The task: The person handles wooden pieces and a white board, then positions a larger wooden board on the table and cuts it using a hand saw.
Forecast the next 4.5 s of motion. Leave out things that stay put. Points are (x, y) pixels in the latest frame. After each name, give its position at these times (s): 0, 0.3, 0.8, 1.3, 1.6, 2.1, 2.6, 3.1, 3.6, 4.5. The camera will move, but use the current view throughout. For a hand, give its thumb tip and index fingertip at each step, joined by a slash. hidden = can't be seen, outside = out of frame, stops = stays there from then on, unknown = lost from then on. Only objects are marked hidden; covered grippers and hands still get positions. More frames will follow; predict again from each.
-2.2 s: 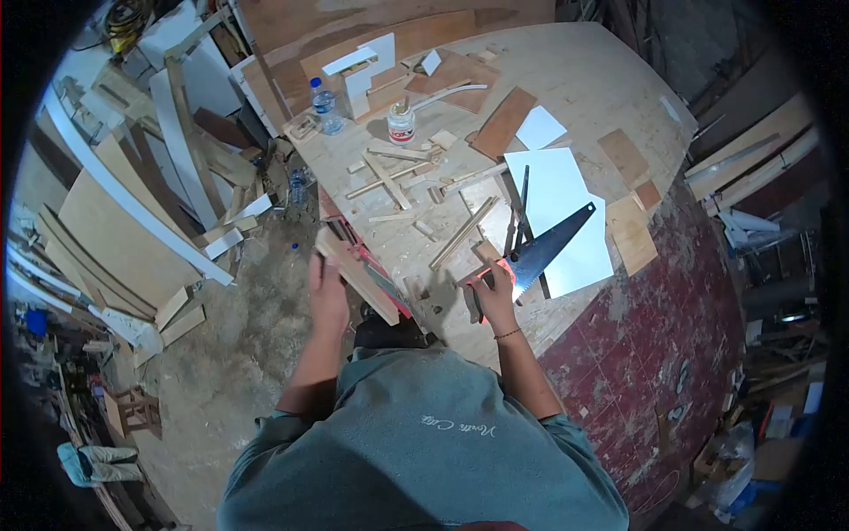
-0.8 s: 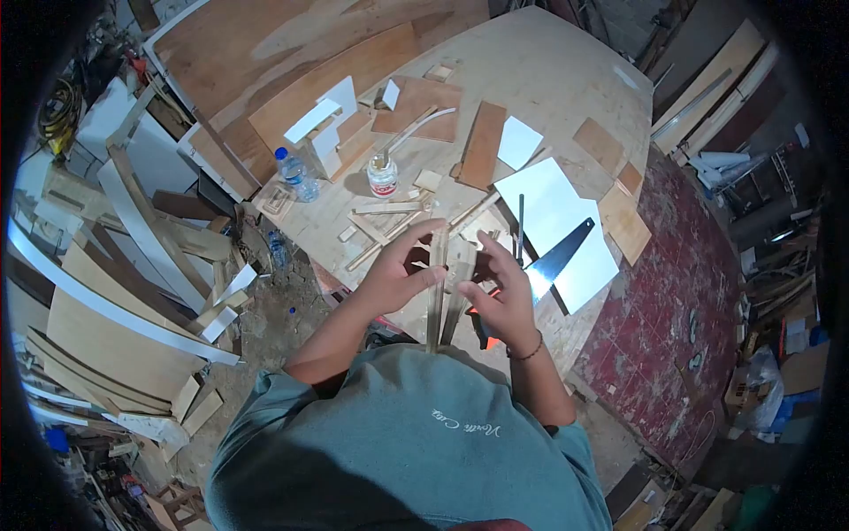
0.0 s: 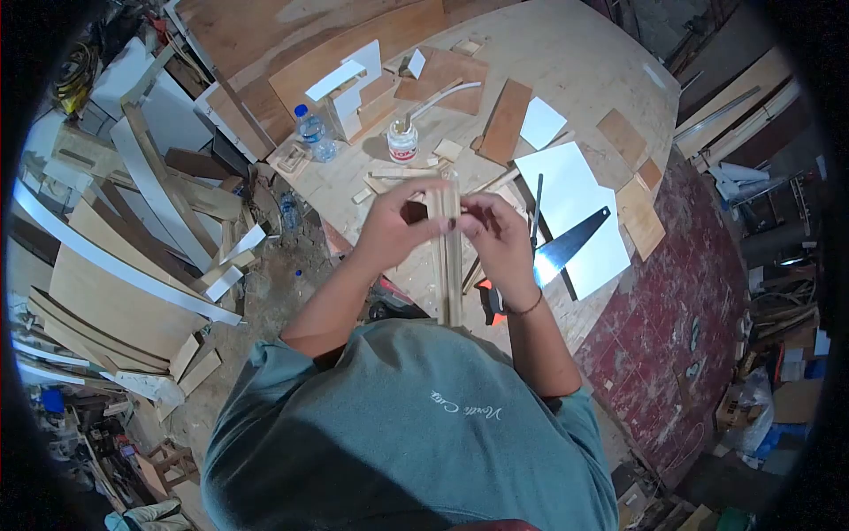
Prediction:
stack of long plywood strips: (442, 252) (410, 230) (391, 239) (392, 244) (408, 249) (437, 255) (479, 272) (512, 304) (519, 314) (485, 306)
shorter brown plywood strip: (454, 250) (429, 228) (407, 232) (405, 232) (418, 238) (445, 247) (485, 262) (554, 273) stops
left hand: (446, 224)/(445, 186) (400, 180)/(391, 151) (373, 184)/(364, 161) (368, 191)/(359, 167) (389, 205)/(378, 176) (428, 209)/(419, 180) (479, 224)/(468, 197) (508, 280)/(499, 255) (500, 276)/(510, 282) (488, 291)/(481, 276)
right hand: (456, 224)/(460, 199) (448, 241)/(436, 217) (429, 274)/(425, 249) (422, 282)/(418, 250) (429, 288)/(427, 248) (459, 301)/(458, 259) (506, 314)/(508, 274) (532, 306)/(533, 282) (525, 346)/(520, 325) (503, 332)/(500, 311)

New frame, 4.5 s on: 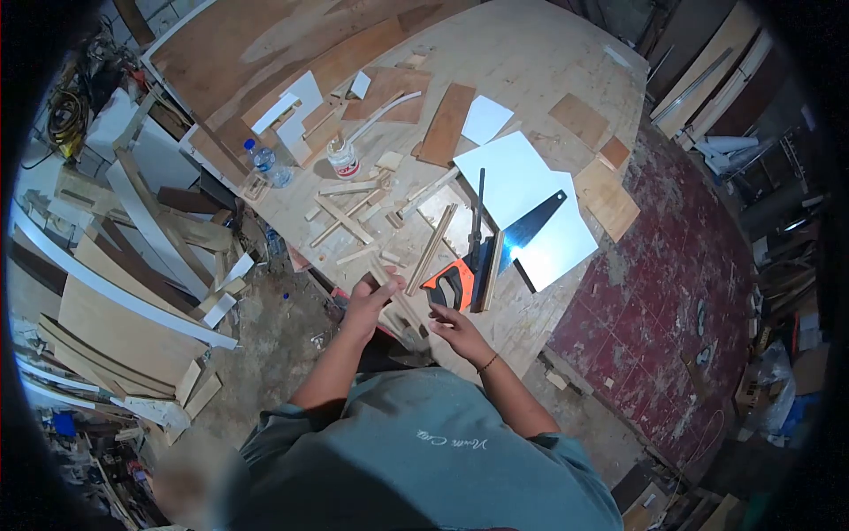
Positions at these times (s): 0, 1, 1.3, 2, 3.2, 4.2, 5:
stack of long plywood strips: (397, 297) (357, 281) (361, 278) (331, 269) (341, 227) (348, 223) (339, 234)
large plywood board with one white face: (520, 202) (526, 205) (539, 189) (591, 146) (446, 266) stops
left hand: (393, 281)/(393, 268) (349, 259)/(347, 250) (351, 254)/(350, 244) (310, 240)/(317, 234) (355, 193)/(342, 187) (369, 191)/(353, 181) (354, 196)/(346, 194)
right hand: (429, 325)/(430, 305) (551, 261)/(552, 258) (569, 245)/(570, 239) (635, 240)/(634, 233) (514, 346)/(517, 338) stops

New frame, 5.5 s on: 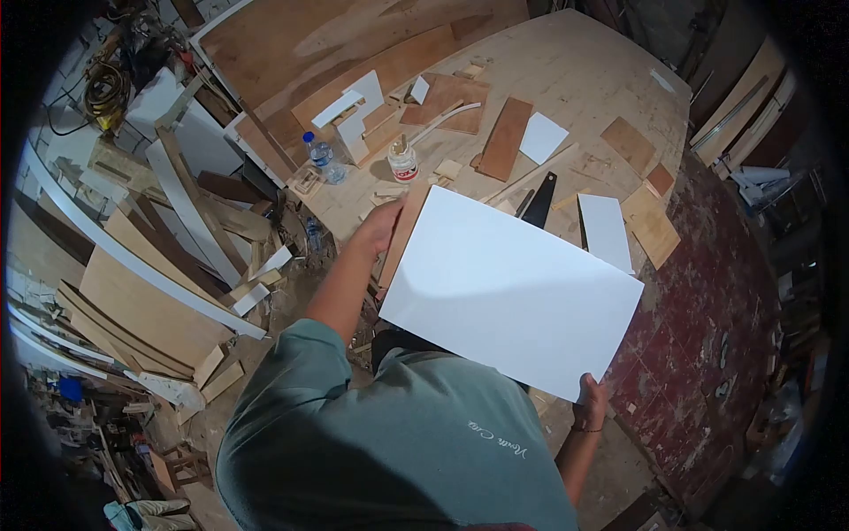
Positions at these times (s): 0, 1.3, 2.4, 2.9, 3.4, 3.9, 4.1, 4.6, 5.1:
stack of long plywood strips: (402, 236) (417, 297) hidden hidden (428, 278) hidden hidden hidden hidden
large plywood board with one white face: (511, 289) (482, 307) (477, 310) (498, 315) (501, 323) (490, 315) (493, 313) (514, 312) (548, 283)
left hand: (403, 192)/(424, 201) (431, 238)/(449, 246) (426, 247)/(439, 245) (416, 274)/(433, 272) (404, 295)/(423, 287) (390, 256)/(392, 249) (398, 258)/(401, 255) (423, 240)/(432, 237) (476, 224)/(482, 225)
right hand: (588, 375)/(589, 365) (548, 345)/(547, 342) (540, 347)/(540, 347) (558, 347)/(568, 339) (560, 350)/(572, 345) (560, 346)/(572, 349) (563, 346)/(568, 349) (613, 341)/(614, 333) (613, 369)/(617, 362)

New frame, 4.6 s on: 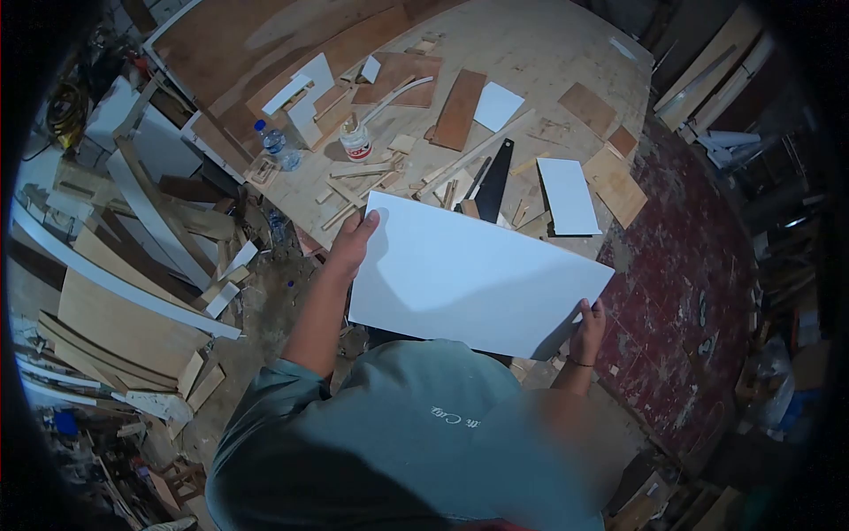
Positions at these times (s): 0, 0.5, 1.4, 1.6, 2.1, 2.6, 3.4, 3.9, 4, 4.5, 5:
stack of long plywood strips: hidden hidden (544, 265) (554, 285) (480, 268) (423, 283) (422, 256) (438, 258) (437, 254) (385, 202) (384, 205)
large plywood board with one white face: (475, 276) (506, 241) (490, 202) (495, 232) (483, 249) (483, 244) (481, 287) (483, 288) (486, 290) (471, 281) (473, 273)
left hand: (374, 211)/(384, 208) (424, 186)/(432, 189) (547, 289)/(554, 250) (550, 301)/(564, 270) (485, 275)/(481, 249) (423, 261)/(433, 260) (421, 237)/(429, 237) (438, 241)/(446, 237) (439, 236)/(447, 234) (387, 190)/(388, 184) (412, 230)/(400, 220)
right hand: (584, 300)/(584, 291) (587, 329)/(591, 321) (575, 309)/(553, 262) (571, 305)/(562, 276) (540, 295)/(539, 288) (555, 286)/(548, 280) (553, 302)/(553, 301) (548, 313)/(545, 318) (544, 316)/(540, 317) (546, 321)/(542, 318) (555, 326)/(548, 321)

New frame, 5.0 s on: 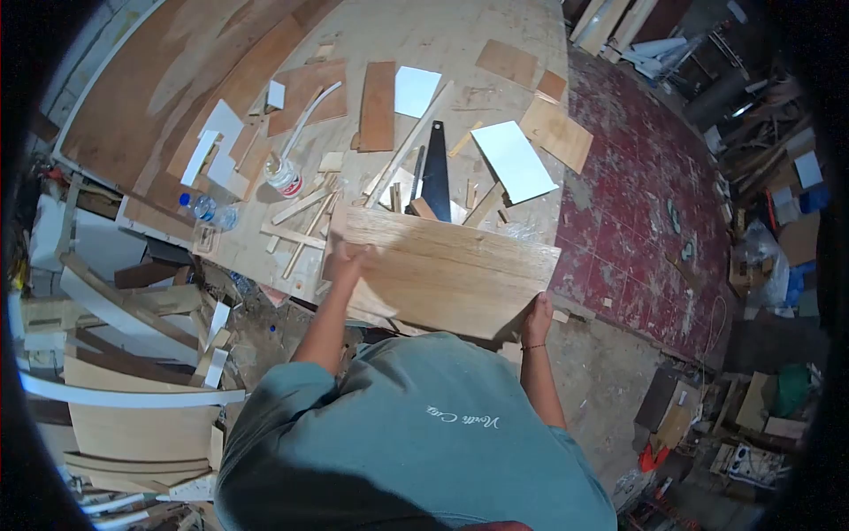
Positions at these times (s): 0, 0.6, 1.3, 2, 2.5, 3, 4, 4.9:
hand saw with orange handle: (435, 186) (435, 186) (435, 186) (435, 186) (435, 186) (435, 186) (435, 186) (410, 169)
large plywood board with one white face: (444, 272) (436, 251) (557, 303) (515, 306) (496, 298) (479, 285) (488, 285) (496, 287)
small pale wood scrap: hidden hidden (389, 278) (393, 279) (363, 251) (348, 209) (376, 229) (376, 229)
left hand: (370, 252)/(355, 244) (334, 241)/(306, 227) (468, 289)/(452, 253) (405, 287)/(381, 264) (372, 254)/(352, 240) (358, 218)/(340, 199) (418, 308)/(405, 277) (389, 265)/(379, 241)
right hand: (540, 295)/(532, 291) (557, 266)/(547, 253) (643, 336)/(633, 331) (592, 316)/(587, 320) (569, 321)/(567, 325) (541, 317)/(554, 314) (542, 305)/(558, 298) (554, 311)/(580, 310)

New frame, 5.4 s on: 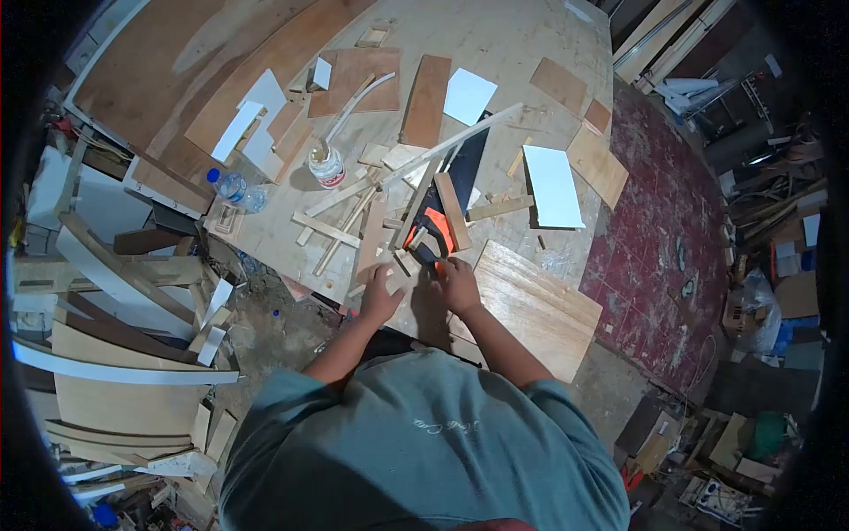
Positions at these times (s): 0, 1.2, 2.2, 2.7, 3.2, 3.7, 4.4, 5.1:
hand saw with orange handle: (458, 179) (421, 150) (476, 165) (608, 291) (632, 361) (637, 352) stops
large plywood board with one white face: (528, 312) (528, 312) (528, 312) (535, 316) (536, 316) (543, 318) stops
left hand: (403, 289)/(392, 265) (340, 278)/(339, 268) (370, 290)/(369, 279) (492, 342)/(503, 295) (553, 349)/(580, 307) (555, 349)/(580, 305) (549, 347)/(577, 305) (548, 345)/(574, 299)
right hand: (436, 283)/(444, 258) (402, 221)/(424, 197) (479, 203)/(477, 215) (572, 351)/(568, 358) (586, 402)/(583, 405) (586, 393)/(586, 394) (581, 391)/(596, 378) (593, 405)/(602, 387)

